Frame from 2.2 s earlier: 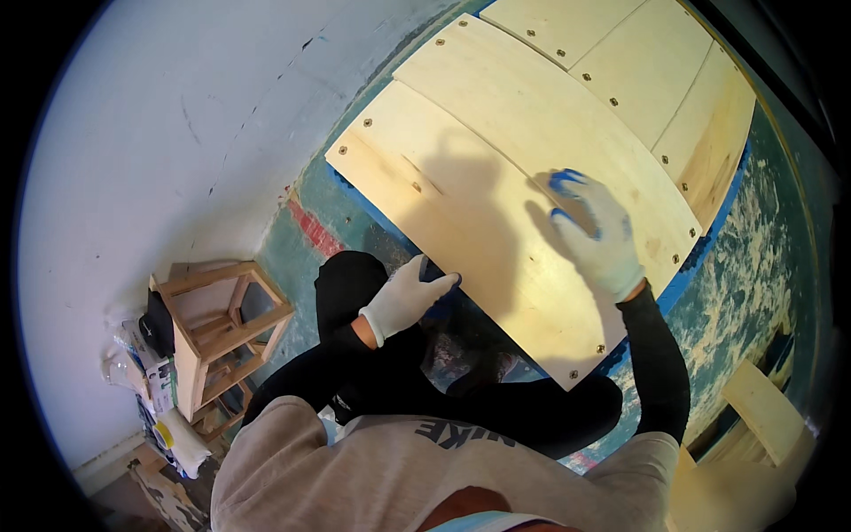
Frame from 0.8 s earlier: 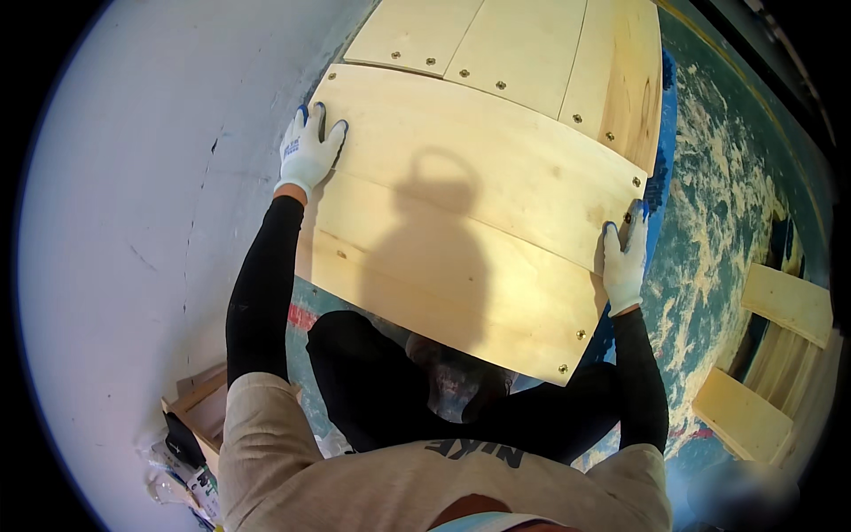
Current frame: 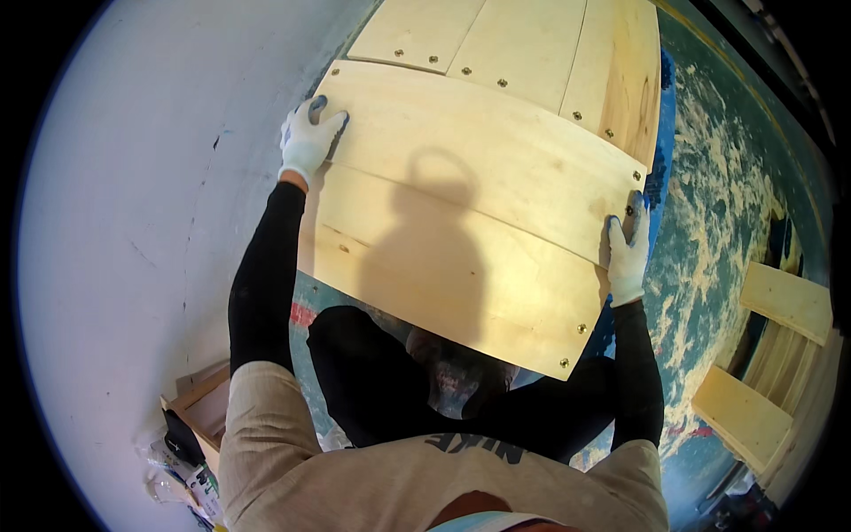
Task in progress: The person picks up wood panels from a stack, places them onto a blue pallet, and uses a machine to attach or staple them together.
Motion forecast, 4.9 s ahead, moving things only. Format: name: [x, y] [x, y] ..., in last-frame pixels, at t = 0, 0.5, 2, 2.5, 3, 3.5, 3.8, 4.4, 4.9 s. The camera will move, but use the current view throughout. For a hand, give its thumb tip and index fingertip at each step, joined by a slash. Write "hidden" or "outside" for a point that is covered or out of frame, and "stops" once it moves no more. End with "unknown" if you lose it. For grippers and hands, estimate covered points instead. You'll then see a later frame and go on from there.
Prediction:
plywood panel with metal nuts: [475, 156] [453, 265] [431, 271] [432, 263] [436, 264] [426, 263] [427, 260] [442, 237] [445, 222]
left hand: [341, 119]/[318, 103] [294, 215]/[283, 195] [264, 214]/[260, 214] [266, 219]/[272, 226] [288, 214]/[288, 223] [281, 207]/[280, 210] [286, 203]/[280, 204] [286, 179]/[280, 180] [290, 164]/[284, 166]
right hand: [615, 222]/[637, 198] [592, 346]/[623, 303] [621, 324]/[637, 299] [630, 297]/[638, 275] [618, 307]/[626, 294] [600, 318]/[612, 303] [601, 315]/[611, 305] [623, 299]/[631, 286] [628, 284]/[635, 270]

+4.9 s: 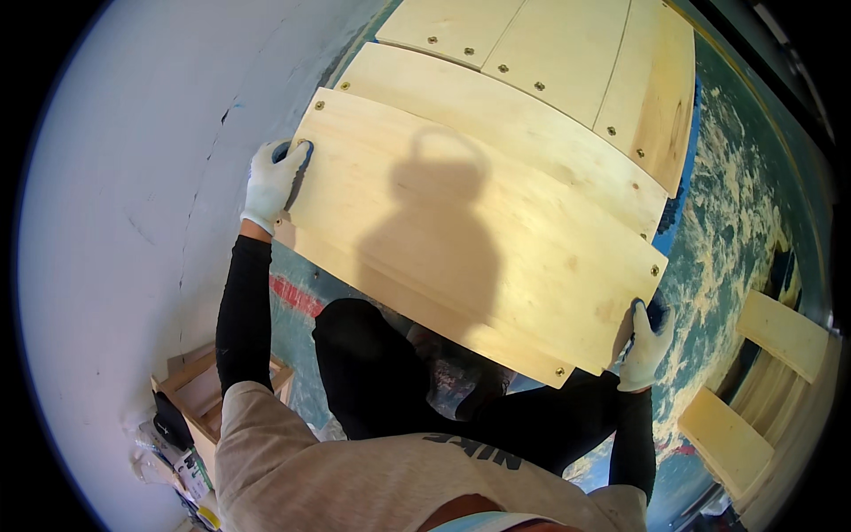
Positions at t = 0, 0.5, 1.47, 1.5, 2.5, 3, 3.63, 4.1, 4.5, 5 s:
plywood panel with metal nuts: [468, 223] [461, 252] [465, 271] [465, 271] [447, 260] [432, 271] [458, 270] [456, 277] [542, 318] [367, 260]
plywood panel with metal nuts: [452, 23] [452, 23] [462, 19] [463, 19] outside outside [471, 0] [466, 17] [489, 145] [523, 156]
left hand: [305, 145]/[297, 145] [303, 162]/[297, 163] [407, 31]/[385, 16] [403, 30]/[382, 17] outside outside [381, 15]/[379, 19] [369, 50]/[382, 56] [371, 228]/[380, 202] [482, 318]/[484, 295]
right hand: [640, 304]/[648, 291] [627, 324]/[635, 319] [609, 340]/[621, 328] [608, 340]/[621, 328] [610, 339]/[620, 333] [608, 338]/[618, 328] [607, 339]/[621, 325] [607, 337]/[617, 329] [611, 333]/[622, 320] [612, 388]/[606, 315]

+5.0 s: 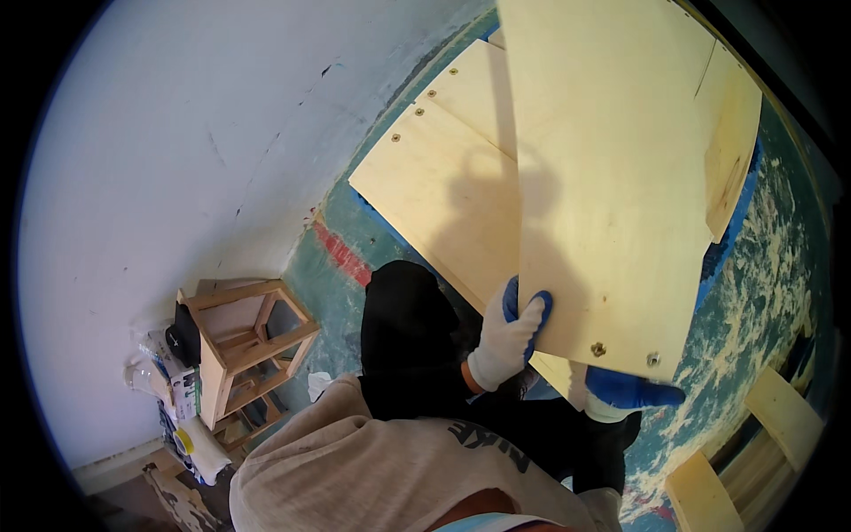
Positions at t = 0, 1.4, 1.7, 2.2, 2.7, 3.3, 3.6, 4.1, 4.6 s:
plywood panel with metal nuts: [452, 219] hidden hidden [562, 118] hidden hidden hidden hidden hidden
plywood panel with metal nuts: [605, 166] [517, 253] [564, 157] [563, 161] [583, 144] [527, 353] [564, 308] [614, 204] [597, 165]
left hand: [541, 295]/[546, 278] [374, 127]/[378, 131] [338, 68]/[349, 59] [399, 103]/[400, 92] [351, 57]/[372, 50] [302, 270]/[311, 271] [316, 275]/[327, 279] [426, 265]/[430, 268] [445, 245]/[452, 252]
right hand: [638, 389]/[645, 321] [674, 378]/[678, 361] [764, 327]/[768, 298] [719, 272]/[732, 257] [740, 272]/[751, 256] [736, 369]/[748, 333] [774, 281]/[775, 254] [725, 114]/[719, 103] [678, 71]/[675, 62]

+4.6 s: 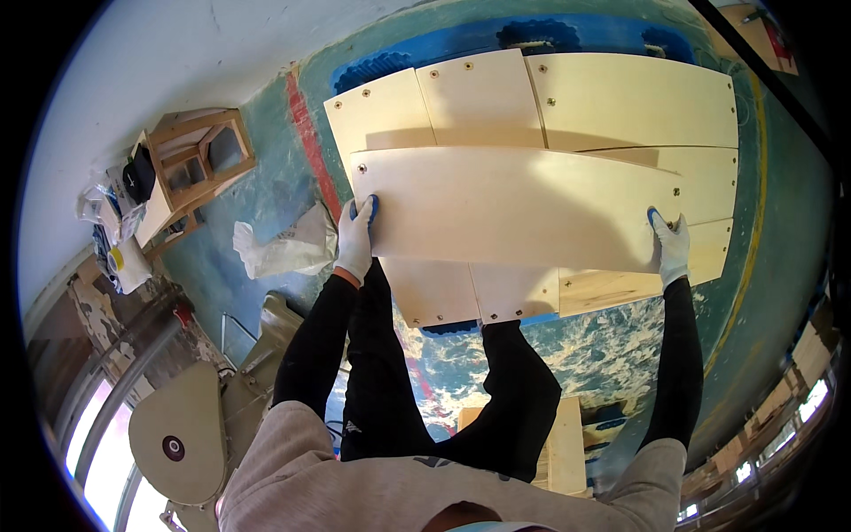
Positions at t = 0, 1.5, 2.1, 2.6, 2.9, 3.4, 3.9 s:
plywood panel with metal nuts: [519, 207] [528, 215] [556, 190] [556, 190] [572, 195] [556, 204] [476, 155]
plywood panel with metal nuts: [386, 126] [386, 126] [406, 207] [425, 216] [447, 244] stops
left hand: [368, 200]/[372, 203] [445, 119]/[431, 91] [370, 113]/[361, 83] [394, 118]/[388, 80] [487, 129]/[474, 89] [466, 91]/[454, 105] [315, 168]/[320, 170]
right hand: [652, 213]/[661, 204] [618, 317]/[616, 315] [446, 328]/[454, 327] [474, 328]/[480, 326] [616, 308]/[630, 317] [648, 296]/[638, 293] [634, 148]/[636, 147]

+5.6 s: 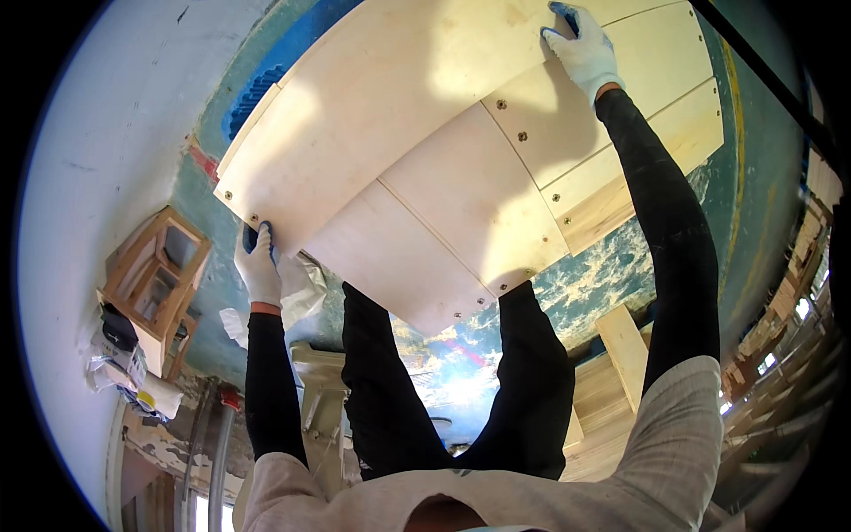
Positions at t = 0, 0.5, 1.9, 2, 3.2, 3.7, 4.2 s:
plywood panel with metal nuts: [386, 100] [367, 101] [386, 103] [390, 102] [408, 110] stops
left hand: [266, 226]/[259, 215] [278, 221]/[266, 211] [312, 236]/[260, 211] [314, 237]/[262, 211] [392, 394]/[378, 379] [504, 433]/[503, 422] [530, 390]/[519, 384]
right hand: [550, 34]/[563, 11] [545, 33]/[557, 2] [547, 63]/[552, 19] [549, 58]/[555, 18] [659, 335]/[661, 323] [538, 445]/[536, 438] [583, 461]/[580, 454]

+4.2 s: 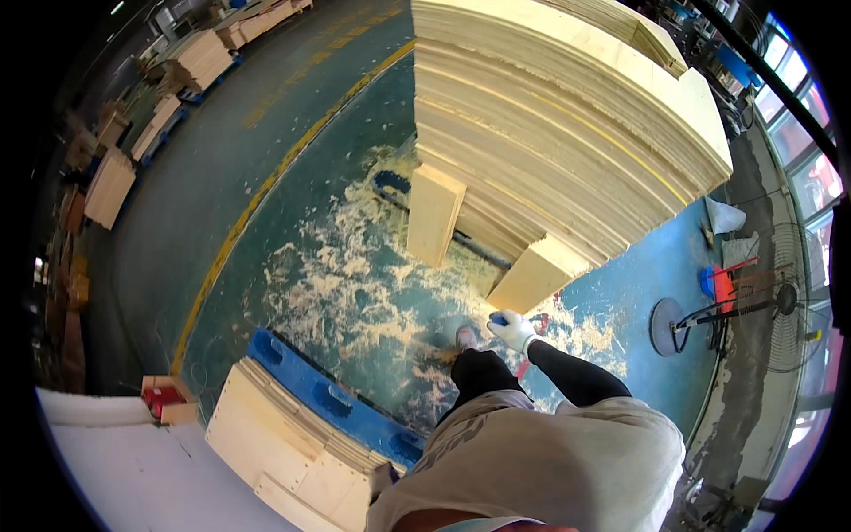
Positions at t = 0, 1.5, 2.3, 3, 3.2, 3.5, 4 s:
plywood panel with drilled holes: hidden hidden [558, 281] [579, 334] [602, 392] [648, 441] [647, 406]
left hand: [388, 457]/[392, 460] [401, 174]/[401, 178] [540, 280]/[556, 265] [573, 339]/[575, 333] [598, 382]/[605, 371] [653, 424]/[654, 420] [685, 342]/[678, 332]
right hand: [493, 324]/[498, 318] [559, 9]/[576, 7] [384, 422]/[381, 419] [520, 417]/[517, 423] [574, 385]/[585, 407] [626, 436]/[628, 446] [604, 471]/[605, 466]

